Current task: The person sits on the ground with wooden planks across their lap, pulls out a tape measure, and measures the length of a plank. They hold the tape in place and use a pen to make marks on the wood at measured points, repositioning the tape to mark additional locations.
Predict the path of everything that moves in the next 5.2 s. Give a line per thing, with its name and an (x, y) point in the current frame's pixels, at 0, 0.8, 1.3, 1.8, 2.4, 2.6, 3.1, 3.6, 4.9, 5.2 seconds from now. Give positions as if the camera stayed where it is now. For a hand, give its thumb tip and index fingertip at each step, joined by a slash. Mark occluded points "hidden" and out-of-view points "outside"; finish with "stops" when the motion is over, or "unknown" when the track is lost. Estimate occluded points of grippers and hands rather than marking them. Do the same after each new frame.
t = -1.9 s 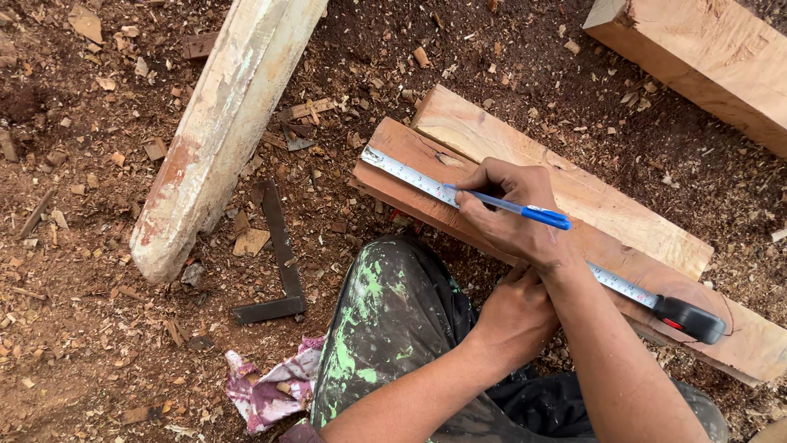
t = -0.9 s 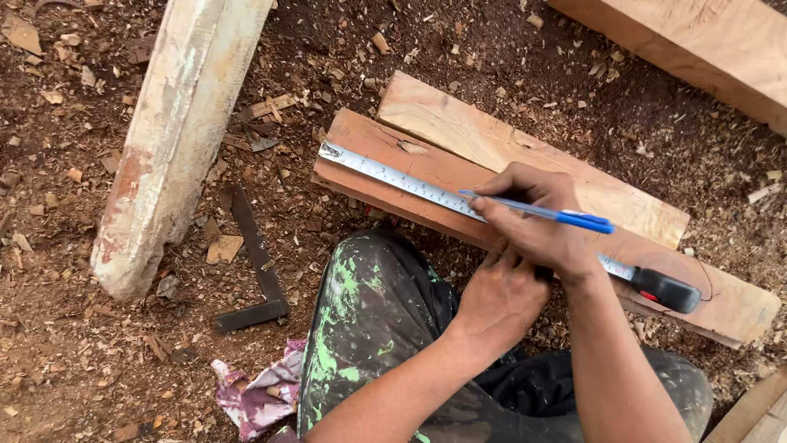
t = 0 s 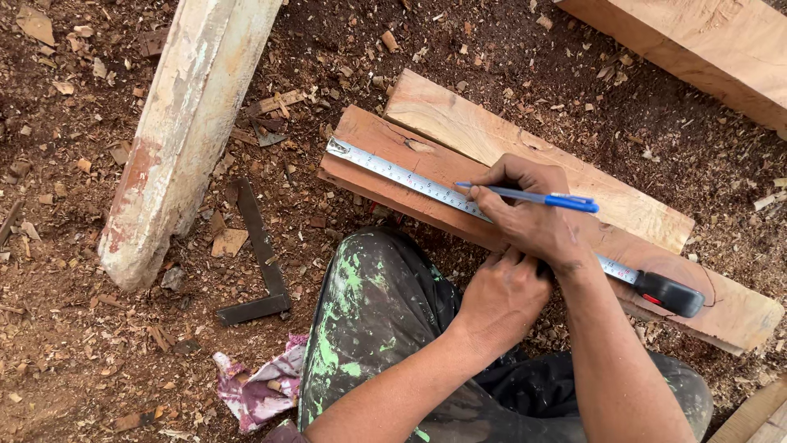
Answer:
tape measure with black and red case: (670, 294) (670, 294) (670, 294) (670, 294) (670, 294) (670, 294) (670, 294) (670, 294) (646, 273) (611, 270)
blue ballpoint pen: (529, 197) (570, 224) (562, 220) (559, 213) (565, 204) (768, 226) (614, 258) (610, 260) (638, 264) (596, 264)
left hand: (528, 287)/(529, 280) (526, 279)/(534, 257) (522, 285)/(528, 271) (523, 277)/(526, 271) (526, 273)/(529, 259) (530, 281)/(536, 249) (518, 270)/(531, 242) (522, 272)/(528, 239) (501, 266)/(518, 206) (489, 316)/(508, 272)
right hand: (474, 194)/(479, 190) (511, 216)/(513, 212) (501, 217)/(505, 211) (506, 209)/(510, 206) (518, 195)/(518, 198) (716, 187)/(722, 193) (560, 232)/(562, 226) (567, 233)/(566, 225) (598, 262)/(638, 233) (598, 252)/(586, 241)

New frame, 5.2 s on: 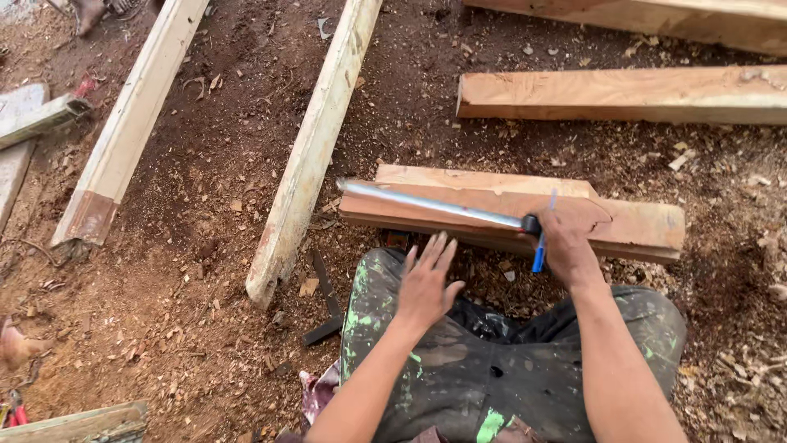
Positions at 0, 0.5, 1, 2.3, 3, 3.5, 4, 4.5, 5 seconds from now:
tape measure with black and red case: (532, 225) (460, 321) (473, 322) (482, 302) (482, 300) (476, 302) stops
blue ballpoint pen: (544, 236) (478, 321) (493, 319) (507, 305) (509, 305) (501, 307) stops
left hand: (462, 282)/(452, 238) (419, 303)/(429, 305) (437, 287)/(440, 310) (438, 290)/(447, 318) (445, 294)/(451, 318) (449, 295)/(454, 318) stops
right hand: (534, 225)/(529, 224) (450, 336)/(454, 307) (466, 332)/(474, 300) (474, 305)/(485, 290) (478, 305)/(486, 289) (469, 307)/(478, 290) stops

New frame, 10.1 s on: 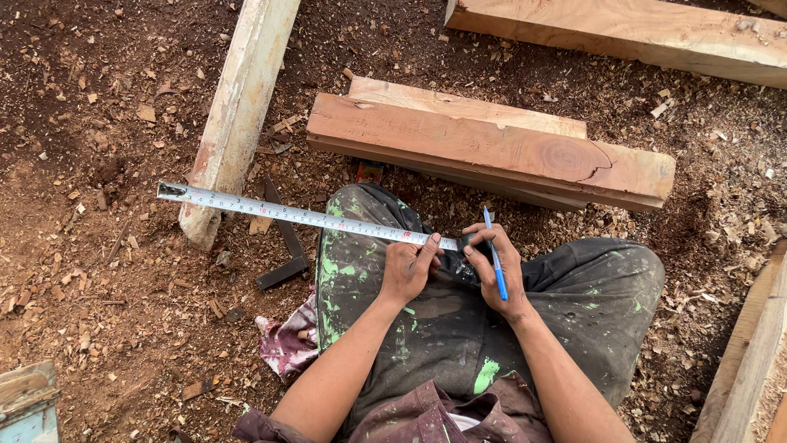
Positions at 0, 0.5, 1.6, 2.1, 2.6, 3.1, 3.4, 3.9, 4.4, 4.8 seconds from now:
tape measure with black and red case: (472, 246) (473, 246) (474, 247) (500, 238) (558, 182) (610, 177) (617, 178) (625, 169) stops
blue ballpoint pen: (496, 253) (495, 255) (494, 255) (515, 249) (568, 187) (622, 182) (625, 186) (585, 196) (567, 165) (566, 163)
left hand: (436, 236)/(440, 257) (436, 236)/(440, 258) (437, 237)/(440, 259) (458, 223)/(460, 246) (509, 169)/(519, 191) (514, 197)/(503, 192) (523, 208)/(522, 175) (538, 218)/(526, 177) (531, 215)/(529, 184) (533, 222)/(531, 185)
right hand: (469, 248)/(472, 244) (468, 249)/(472, 243) (468, 250)/(472, 244) (488, 238)/(496, 231) (541, 178)/(556, 179) (595, 179)/(607, 170) (600, 182)/(615, 174) (564, 161)/(543, 163) (523, 164)/(525, 163) (523, 166)/(523, 164)

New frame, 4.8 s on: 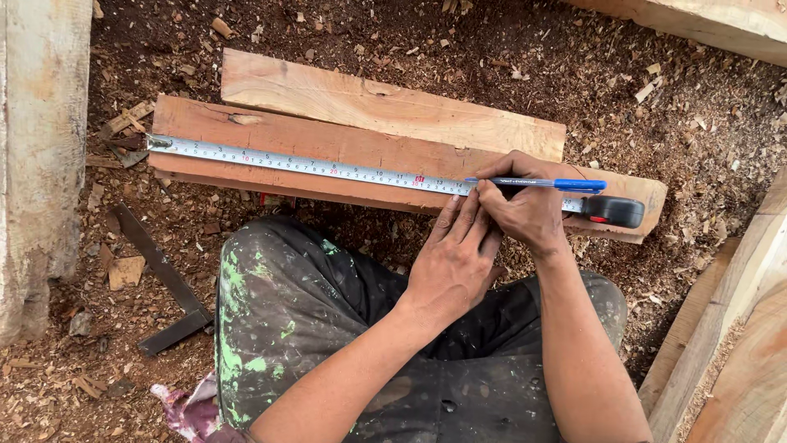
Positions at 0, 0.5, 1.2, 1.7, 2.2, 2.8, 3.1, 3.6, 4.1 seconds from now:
blue ballpoint pen: (537, 182) (534, 181) (532, 179) (531, 181) (534, 181) (552, 177) (484, 166) (553, 196) (540, 186)
left hand: (495, 263)/(494, 216) (495, 264)/(494, 214) (492, 264)/(491, 215) (489, 268)/(492, 215) (487, 268)/(491, 216) (487, 262)/(494, 209) (486, 263)/(491, 232) (485, 252)/(497, 209) (476, 256)/(492, 210)
right hand: (483, 182)/(484, 177) (481, 181)/(482, 177) (481, 176)/(484, 173) (478, 179)/(479, 176) (482, 181)/(485, 176) (496, 170)/(497, 168) (430, 172)/(434, 158) (505, 181)/(506, 173) (499, 178)/(497, 174)

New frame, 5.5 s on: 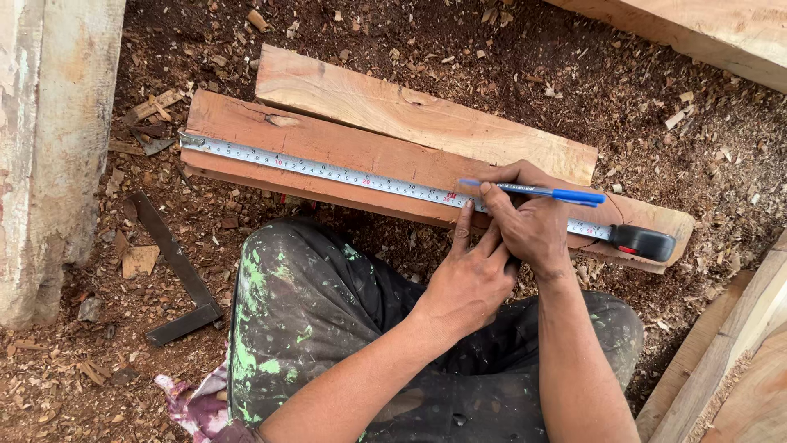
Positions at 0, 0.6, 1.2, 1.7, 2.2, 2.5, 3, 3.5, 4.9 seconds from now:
blue ballpoint pen: (534, 191) (531, 190) (577, 206) (574, 208) (564, 209) (556, 209) (545, 212) (549, 205) (344, 87)
left hand: (495, 279)/(503, 258) (495, 280)/(504, 253) (491, 271)/(519, 228) (489, 275)/(515, 234) (498, 275)/(501, 257) (500, 275)/(499, 259) (501, 272)/(500, 255) (499, 280)/(507, 257) (548, 264)/(550, 230)
right hand: (485, 184)/(488, 181) (484, 186)/(485, 182) (533, 194)/(532, 196) (524, 197)/(526, 196) (518, 205)/(516, 201) (507, 203)/(507, 197) (505, 208)/(503, 197) (507, 202)/(509, 188) (301, 97)/(308, 105)

